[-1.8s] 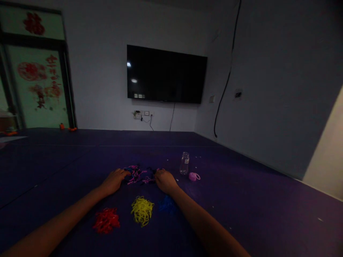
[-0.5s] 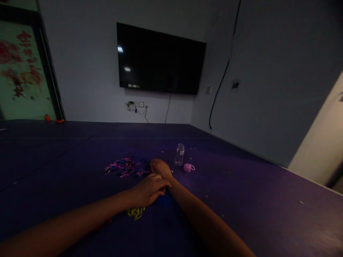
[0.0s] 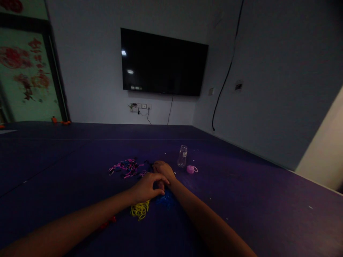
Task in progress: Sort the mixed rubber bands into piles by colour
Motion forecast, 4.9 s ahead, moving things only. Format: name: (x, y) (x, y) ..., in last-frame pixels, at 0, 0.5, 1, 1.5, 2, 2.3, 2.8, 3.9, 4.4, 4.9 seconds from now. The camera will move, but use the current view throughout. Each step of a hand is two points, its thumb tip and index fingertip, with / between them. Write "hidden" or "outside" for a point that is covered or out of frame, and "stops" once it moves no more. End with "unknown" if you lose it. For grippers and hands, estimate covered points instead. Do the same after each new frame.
left hand: (164, 194)/(169, 186) (127, 166)/(132, 165) (126, 171)/(132, 172) (127, 171)/(128, 174) (126, 171)/(127, 174) (127, 171)/(127, 175) (126, 170)/(126, 174) (113, 164)/(116, 163) (113, 168)/(116, 165) (111, 167)/(115, 166)

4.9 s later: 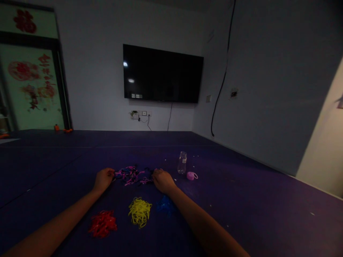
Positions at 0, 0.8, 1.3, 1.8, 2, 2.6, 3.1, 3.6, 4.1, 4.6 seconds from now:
left hand: (112, 174)/(116, 173) (115, 169)/(118, 168) (119, 172)/(120, 172) (118, 173)/(120, 174) (116, 175)/(120, 174) (116, 175)/(120, 174) (114, 174)/(120, 174) (116, 173)/(120, 173) stops

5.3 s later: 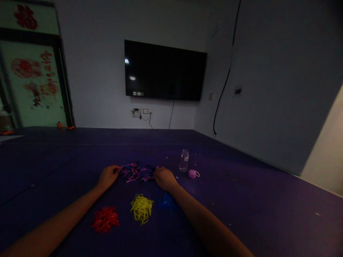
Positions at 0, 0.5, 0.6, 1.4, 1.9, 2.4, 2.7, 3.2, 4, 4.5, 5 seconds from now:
left hand: (119, 170)/(122, 171) (114, 169)/(118, 168) (114, 170)/(119, 168) (119, 172)/(121, 171) (119, 172)/(123, 170) (118, 173)/(125, 171) (117, 173)/(124, 171) (114, 175)/(123, 171) (113, 171)/(121, 166) (115, 170)/(121, 165) (115, 166)/(116, 166)

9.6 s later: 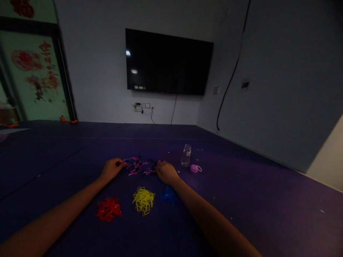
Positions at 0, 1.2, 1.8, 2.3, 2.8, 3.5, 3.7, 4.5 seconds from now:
left hand: (126, 163)/(124, 168) (121, 159)/(119, 164) (120, 159)/(116, 166) (123, 157)/(123, 162) unknown

